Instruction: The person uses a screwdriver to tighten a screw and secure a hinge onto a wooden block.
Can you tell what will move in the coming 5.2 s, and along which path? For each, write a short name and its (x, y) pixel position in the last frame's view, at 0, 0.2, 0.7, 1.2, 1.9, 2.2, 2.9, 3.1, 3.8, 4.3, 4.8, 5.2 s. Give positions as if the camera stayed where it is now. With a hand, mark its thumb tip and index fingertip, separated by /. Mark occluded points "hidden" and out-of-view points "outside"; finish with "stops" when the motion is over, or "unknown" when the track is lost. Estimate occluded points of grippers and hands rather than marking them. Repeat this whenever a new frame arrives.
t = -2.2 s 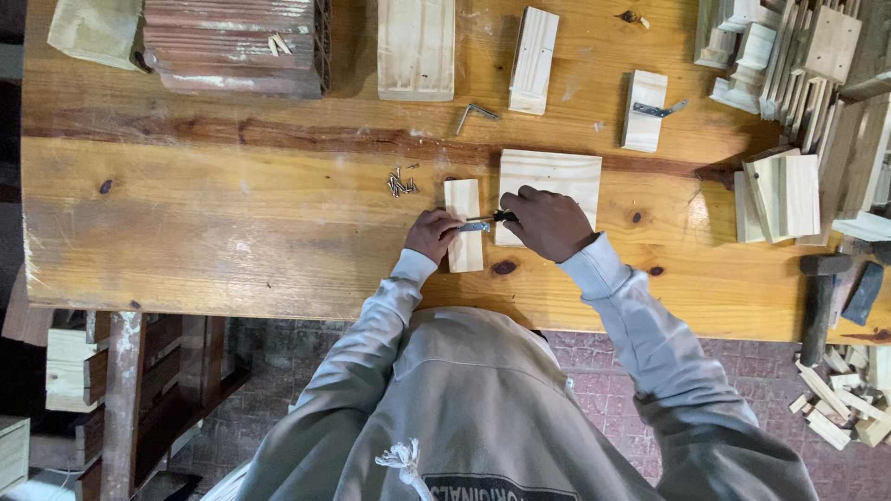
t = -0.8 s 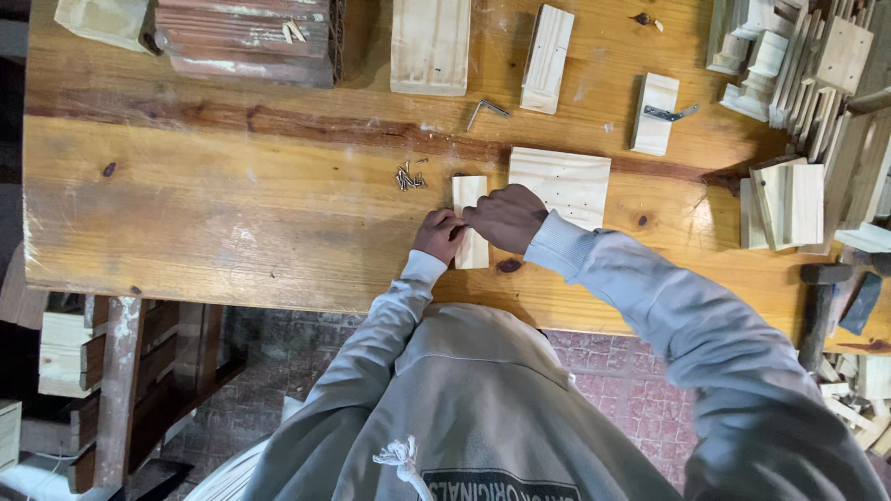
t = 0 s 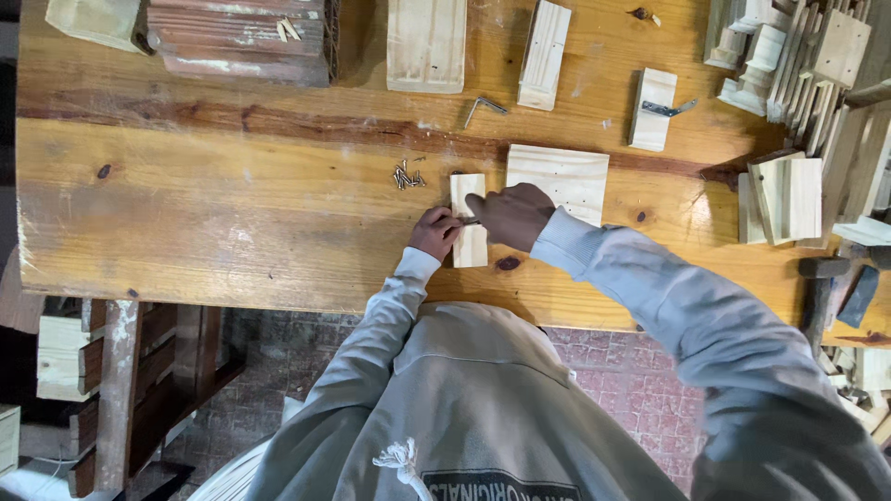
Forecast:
right hand: (488, 224)/(482, 207) (491, 223)/(479, 214) (492, 227)/(497, 219) (493, 225)/(495, 227) (493, 222)/(490, 219) (489, 220)/(491, 211) (497, 227)/(485, 192) (496, 229)/(491, 214) (485, 237)/(480, 217) (486, 231)/(485, 203) (477, 226)/(473, 204) (478, 234)/(486, 211)

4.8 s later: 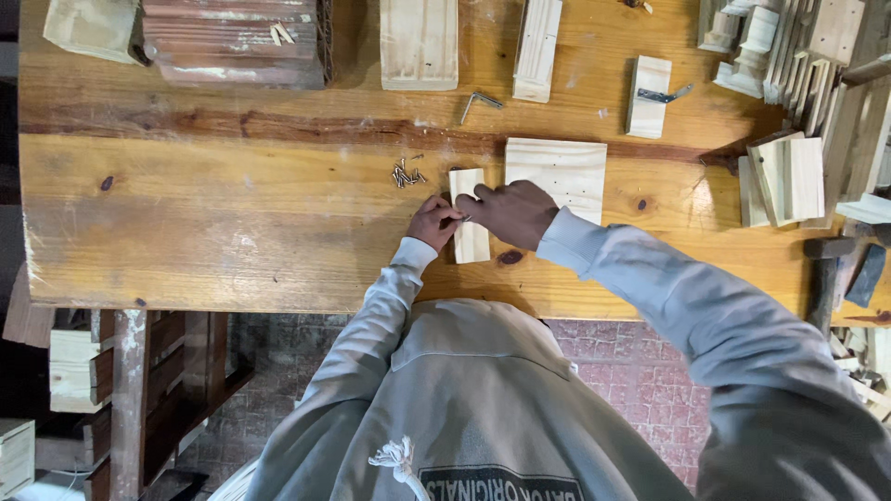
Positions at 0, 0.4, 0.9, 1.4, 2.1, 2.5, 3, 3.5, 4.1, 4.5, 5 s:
black and yellow screwdriver: (478, 215) (479, 217) (481, 219) (479, 218) (475, 217) (477, 215) (480, 213) (482, 214) (494, 216) (504, 218) (502, 222)
left hand: (459, 220)/(458, 217) (458, 220)/(456, 218) (460, 219)/(458, 217) (460, 220)/(459, 217) (457, 219)/(456, 217) (459, 219)/(457, 217) (457, 220)/(456, 216) (454, 219)/(454, 203) (487, 235)/(445, 212) (474, 236)/(443, 206) (469, 237)/(440, 199)
right hand: (475, 219)/(470, 197) (476, 227)/(484, 204) (483, 236)/(506, 226) (493, 231)/(483, 197) (471, 231)/(500, 219) (482, 231)/(492, 219) (478, 224)/(488, 206) (489, 225)/(492, 200) (506, 227)/(504, 212) (514, 227)/(518, 218) (515, 231)/(517, 220)

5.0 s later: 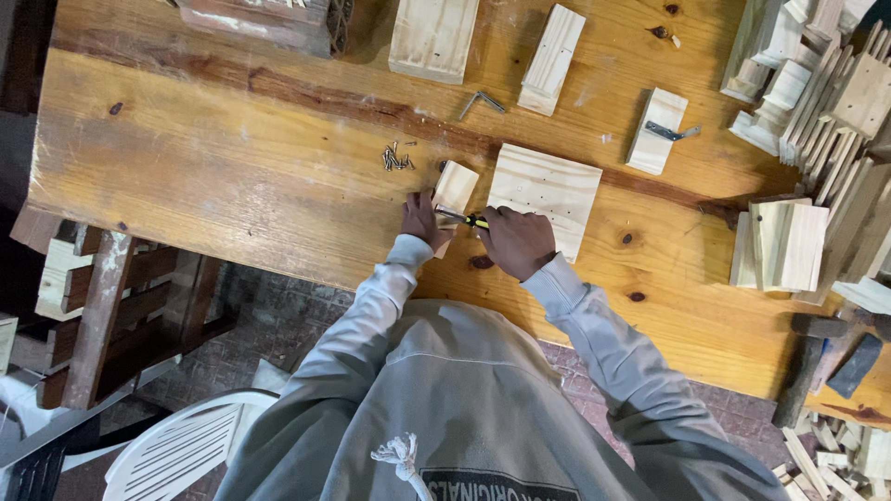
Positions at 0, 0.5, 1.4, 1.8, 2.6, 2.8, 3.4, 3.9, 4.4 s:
narrow pale wooden block: (447, 207) (445, 208) (453, 209) (450, 209) (447, 212) (447, 211) (449, 210) (446, 211) (466, 219)
metal L-shaped hinge bracket: (450, 216) (449, 215) (466, 226) (464, 224) (464, 226) (465, 225) (463, 225) (460, 225) (476, 224)
black and yellow screwdriver: (473, 221) (473, 222) (499, 247) (494, 237) (491, 243) (490, 239) (485, 240) (489, 247) (510, 235)
left hand: (453, 233)/(431, 190) (450, 220)/(435, 191) (451, 222)/(443, 202) (450, 222)/(441, 201) (450, 222)/(438, 199) (450, 221)/(438, 199) (452, 221)/(439, 195) (449, 221)/(436, 193) (472, 223)/(462, 198)
right hand: (483, 232)/(490, 223) (482, 234)/(491, 227) (500, 244)/(503, 259) (507, 245)/(501, 234) (491, 251)/(500, 249) (497, 247)/(503, 241) (497, 252)/(497, 243) (487, 236)/(486, 258) (489, 243)/(502, 227)

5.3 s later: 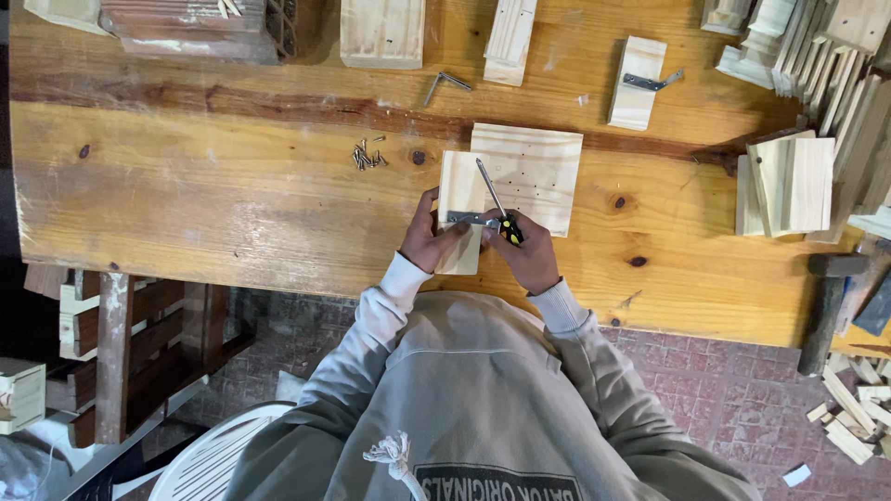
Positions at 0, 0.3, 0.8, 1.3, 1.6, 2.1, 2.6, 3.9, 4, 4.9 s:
narrow pale wooden block: (461, 213) (461, 215) (465, 216) (479, 246) (475, 240) (482, 231) (476, 231) (477, 212) stops
metal L-shaped hinge bracket: (473, 218) (474, 220) (480, 217) (485, 215) (482, 206) (493, 209) (485, 207) (481, 191) stops
black and yellow screwdriver: (507, 223) (509, 221) (516, 220) (519, 205) (512, 197) (522, 196) (518, 193) (527, 213) (519, 212) (488, 209)
left hand: (463, 220)/(451, 190) (465, 224)/(453, 190) (471, 239)/(458, 187) (476, 255)/(480, 210) (461, 244)/(477, 203) (456, 236)/(467, 223) (456, 231)/(458, 230) (467, 208)/(430, 197) (468, 208)/(430, 197) (472, 228)/(449, 195)
right hand: (485, 230)/(485, 216) (485, 229)/(485, 217) (497, 225)/(494, 214) (497, 205)/(494, 199) (487, 201)/(484, 191) (503, 199)/(502, 192) (501, 196)/(500, 187) (533, 215)/(540, 215) (528, 211)/(535, 217) (497, 209)/(510, 219)

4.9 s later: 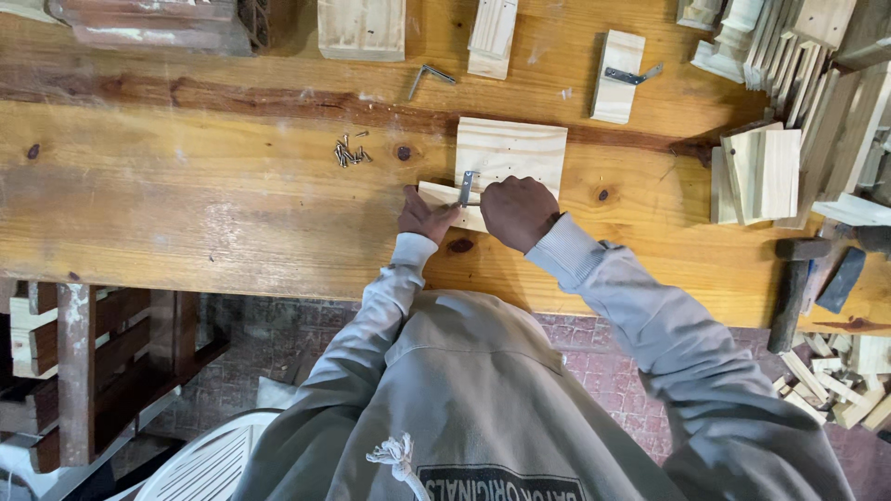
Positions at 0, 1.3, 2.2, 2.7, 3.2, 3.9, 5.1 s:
left hand: (459, 223)/(435, 191) (440, 229)/(454, 200) (455, 235)/(426, 201) (459, 204)/(422, 189) stops
right hand: (489, 205)/(501, 214) (484, 203)/(482, 205) (483, 204)/(475, 179) (467, 191)/(464, 182) (492, 203)/(481, 194) (475, 203)/(488, 173) (475, 196)/(493, 168)

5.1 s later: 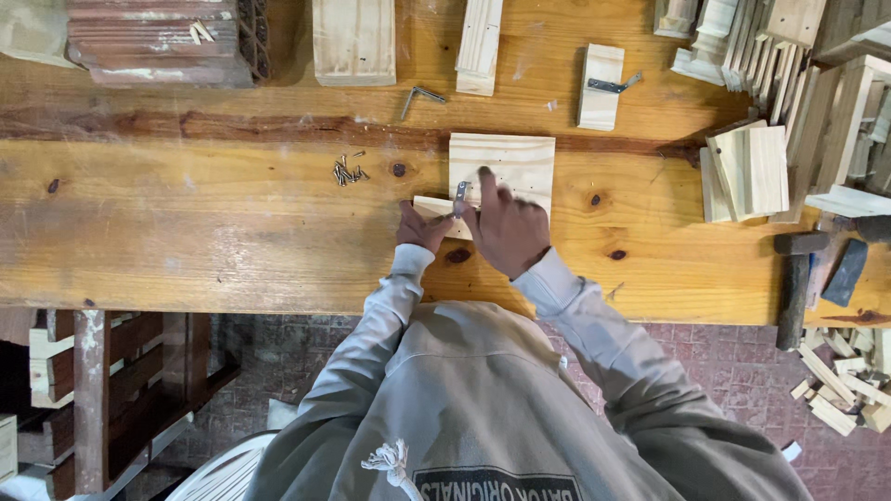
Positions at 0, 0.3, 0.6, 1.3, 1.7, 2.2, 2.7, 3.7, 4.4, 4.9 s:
metal L-shaped hinge bracket: (461, 193) (460, 190) (460, 201) (458, 196) (459, 196) (458, 195) (460, 192) (464, 210) (457, 218) (458, 216)
black and yellow screwdriver: hidden hidden (467, 208) (471, 209) (474, 208) (537, 241) (537, 241) (537, 241) (537, 241) hidden
right hand: (463, 205)/(479, 179) (478, 219)/(460, 190) (470, 221)/(461, 206) (467, 222)/(479, 204) (480, 218)/(470, 201) (480, 175)/(492, 171) (454, 216)/(462, 213) (467, 196)/(465, 192) (460, 208)/(462, 205) (462, 204)/(457, 200)

